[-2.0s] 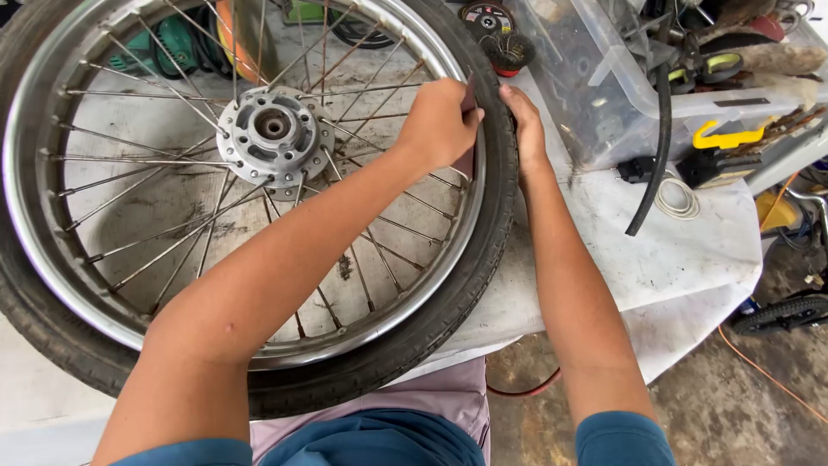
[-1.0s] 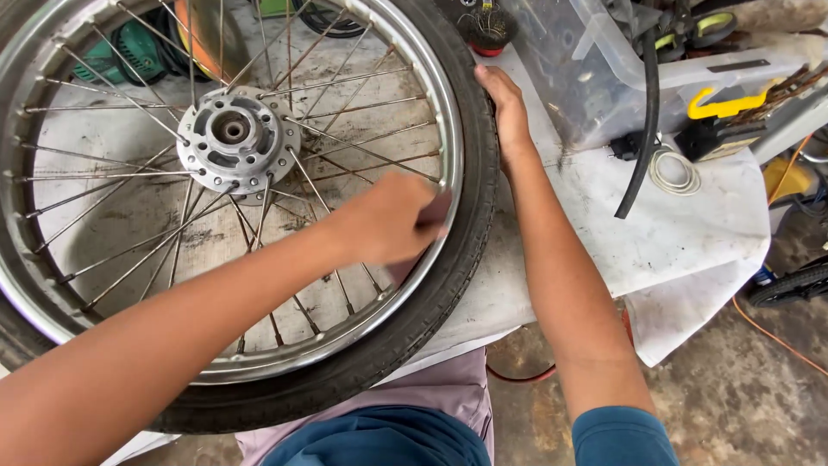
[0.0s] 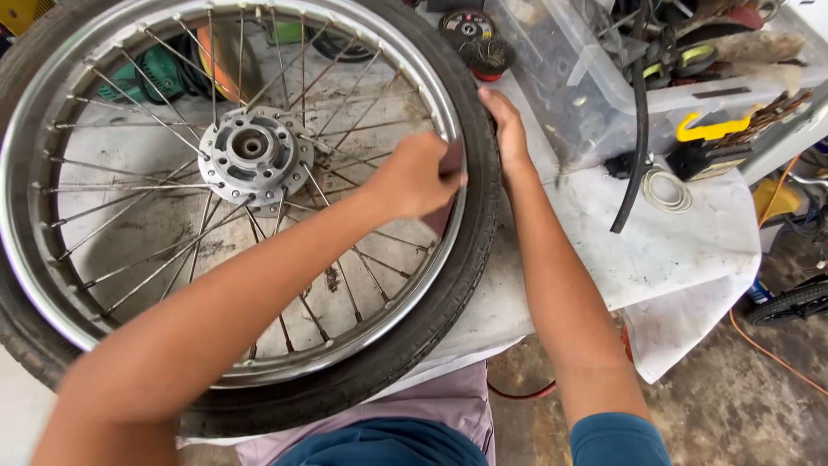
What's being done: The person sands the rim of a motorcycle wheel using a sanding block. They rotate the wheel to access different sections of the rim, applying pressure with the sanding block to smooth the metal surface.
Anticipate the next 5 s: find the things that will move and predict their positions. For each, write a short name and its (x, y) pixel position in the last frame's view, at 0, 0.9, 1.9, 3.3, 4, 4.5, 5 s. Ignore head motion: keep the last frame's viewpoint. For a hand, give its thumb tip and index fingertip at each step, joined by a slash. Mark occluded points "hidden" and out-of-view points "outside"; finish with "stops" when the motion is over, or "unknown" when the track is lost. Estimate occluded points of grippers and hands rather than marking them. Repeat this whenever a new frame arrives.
folded maroon sandpaper: (445, 188) (424, 256) (439, 320) (440, 195) (466, 206) (368, 340) (391, 339)
left hand: (464, 175)/(441, 182) (445, 252)/(417, 257) (433, 336)/(459, 309) (353, 292)/(386, 232) (291, 350)/(311, 300) (281, 346)/(309, 301) (270, 345)/(300, 309)
right hand: (480, 87)/(476, 91) (482, 89)/(473, 98) (483, 93)/(475, 98) (456, 182)/(430, 181) (485, 230)/(426, 203) (383, 343)/(353, 338) (420, 357)/(363, 331)

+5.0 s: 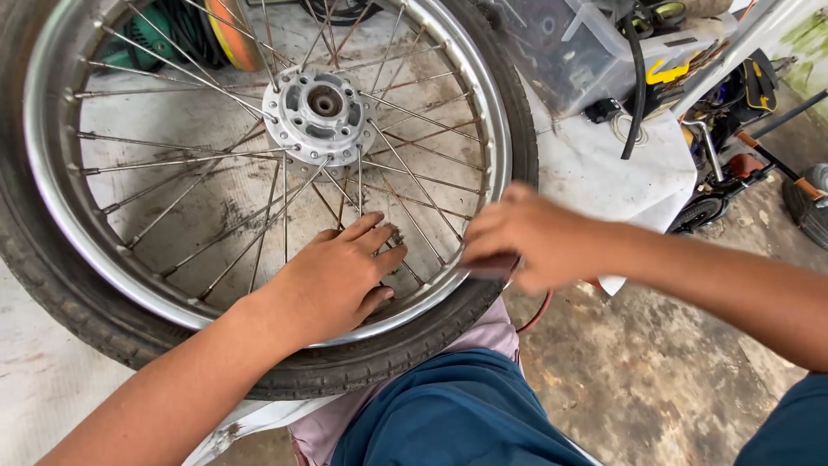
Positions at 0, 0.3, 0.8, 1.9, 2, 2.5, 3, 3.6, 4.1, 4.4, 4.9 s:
folded maroon sandpaper: (490, 265) (473, 282) (499, 241) (484, 266) (457, 291) (470, 275) (488, 194) (495, 226) (487, 208) (479, 208) (492, 186)
left hand: (387, 291)/(399, 256) (387, 292)/(399, 256) (389, 292)/(402, 255) (381, 281)/(401, 257) (376, 275)/(400, 257) (374, 274)/(398, 256) (378, 276)/(399, 259) (379, 283)/(399, 257) stops
right hand: (520, 274)/(462, 264) (504, 288)/(445, 284) (540, 235)/(481, 233) (506, 266)/(457, 256) (488, 294)/(437, 281) (487, 282)/(452, 270) (495, 211)/(503, 207) (482, 253)/(472, 249) (498, 224)/(503, 219) (498, 227)/(514, 228) (501, 198)/(502, 194)

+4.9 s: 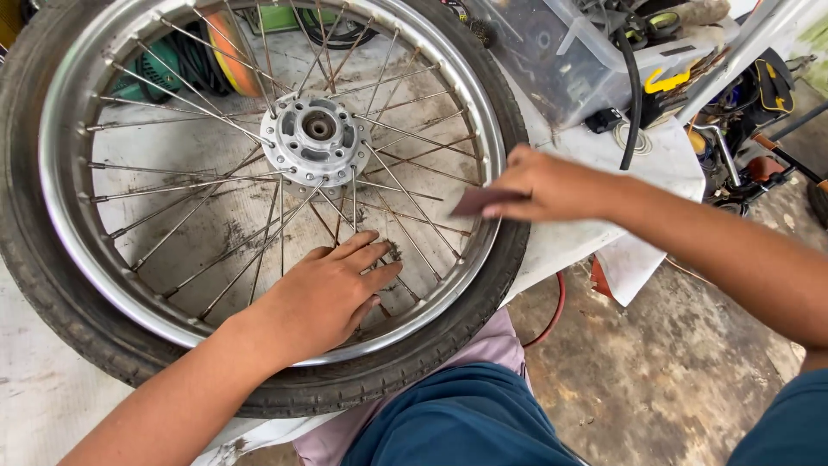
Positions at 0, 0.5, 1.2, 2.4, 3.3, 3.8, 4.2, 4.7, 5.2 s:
folded maroon sandpaper: (485, 201) (488, 189) (480, 227) (461, 300) (366, 337) (365, 348) (377, 337) (416, 329) (414, 332)
left hand: (373, 300)/(393, 275) (377, 298)/(397, 271) (366, 285)/(374, 249) (307, 316)/(311, 295) (272, 341)/(293, 299) (211, 402)/(221, 317) (207, 405)/(180, 331) (241, 380)/(273, 314) (251, 387)/(278, 311)
right hand: (495, 213)/(496, 208) (500, 205)/(513, 198) (493, 242)/(488, 234) (466, 314)/(455, 297) (392, 343)/(380, 337) (398, 352)/(378, 347) (406, 339)/(388, 340) (447, 332)/(425, 323) (442, 337)/(423, 326)

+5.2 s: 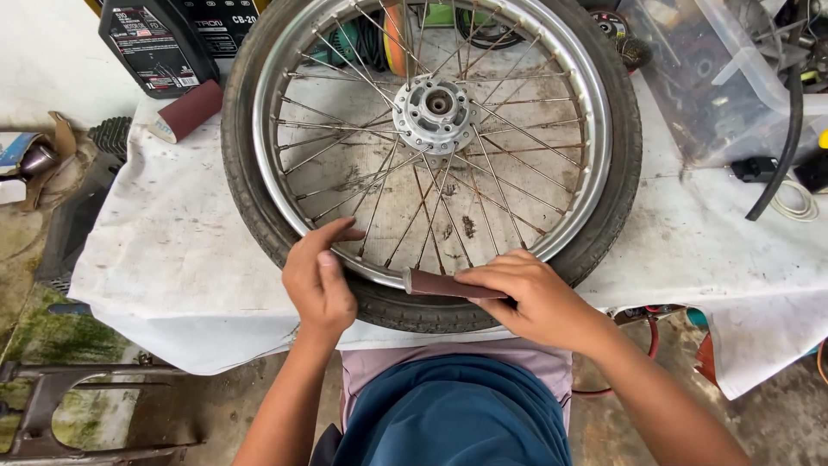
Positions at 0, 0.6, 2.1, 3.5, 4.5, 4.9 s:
folded maroon sandpaper: (450, 285) (389, 276) (364, 264) (271, 172) (277, 137) (276, 139)
left hand: (319, 255)/(354, 221) (333, 247)/(353, 215) (224, 263)/(216, 217) (215, 222)/(210, 185) (216, 221)/(218, 181) (220, 217)/(220, 181)
right hand: (472, 298)/(460, 283) (403, 302)/(395, 285) (386, 289)/(378, 277) (289, 203)/(306, 213) (278, 167)/(291, 173) (278, 166)/(293, 175)

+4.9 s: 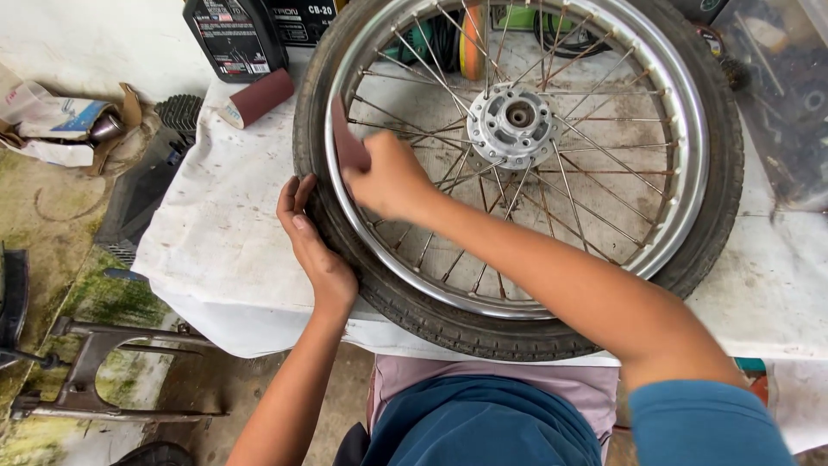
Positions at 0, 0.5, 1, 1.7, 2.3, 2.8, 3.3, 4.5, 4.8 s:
folded maroon sandpaper: (348, 140) (361, 184) (360, 196) (387, 232) (394, 246) (397, 250) (428, 270) (571, 300) (579, 285)
left hand: (293, 218)/(293, 179) (298, 217)/(296, 176) (297, 216)/(296, 176) (296, 214)/(294, 175) (307, 210)/(302, 175) (308, 211)/(302, 175) (308, 213)/(301, 175) stops
right hand: (347, 168)/(360, 177) (371, 213)/(383, 218) (373, 221)/(387, 224) (403, 259)/(417, 262) (414, 268)/(425, 271) (424, 272)/(431, 276) (455, 291)/(463, 293) (579, 317)/(581, 309) (595, 302)/(607, 305)

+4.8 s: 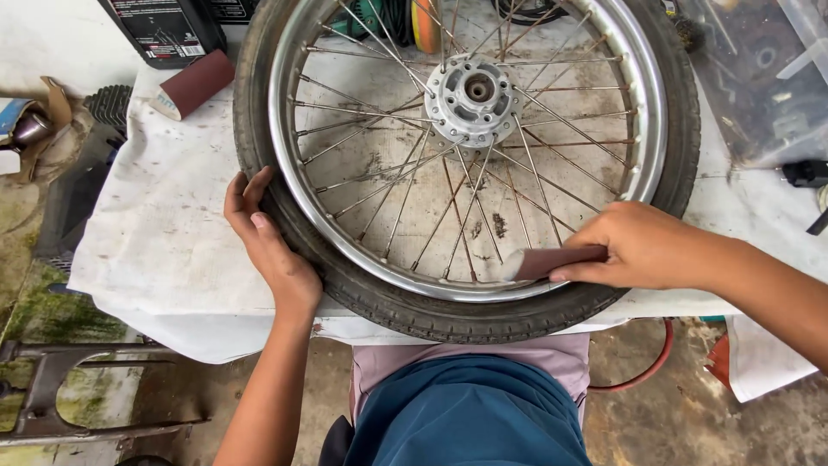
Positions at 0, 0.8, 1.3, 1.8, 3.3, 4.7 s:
folded maroon sandpaper: (549, 261) (352, 238) (291, 77) (306, 92) (299, 113) (517, 196)
left hand: (253, 216)/(238, 174) (247, 216)/(241, 173) (246, 225)/(242, 179) (249, 222)/(244, 175) (251, 217)/(244, 173) (510, 188)/(511, 140)
right hand: (565, 278)/(577, 279) (368, 262)/(380, 264) (283, 117)/(296, 102) (288, 119)/(294, 113) (296, 146)/(306, 153) (522, 206)/(523, 178)

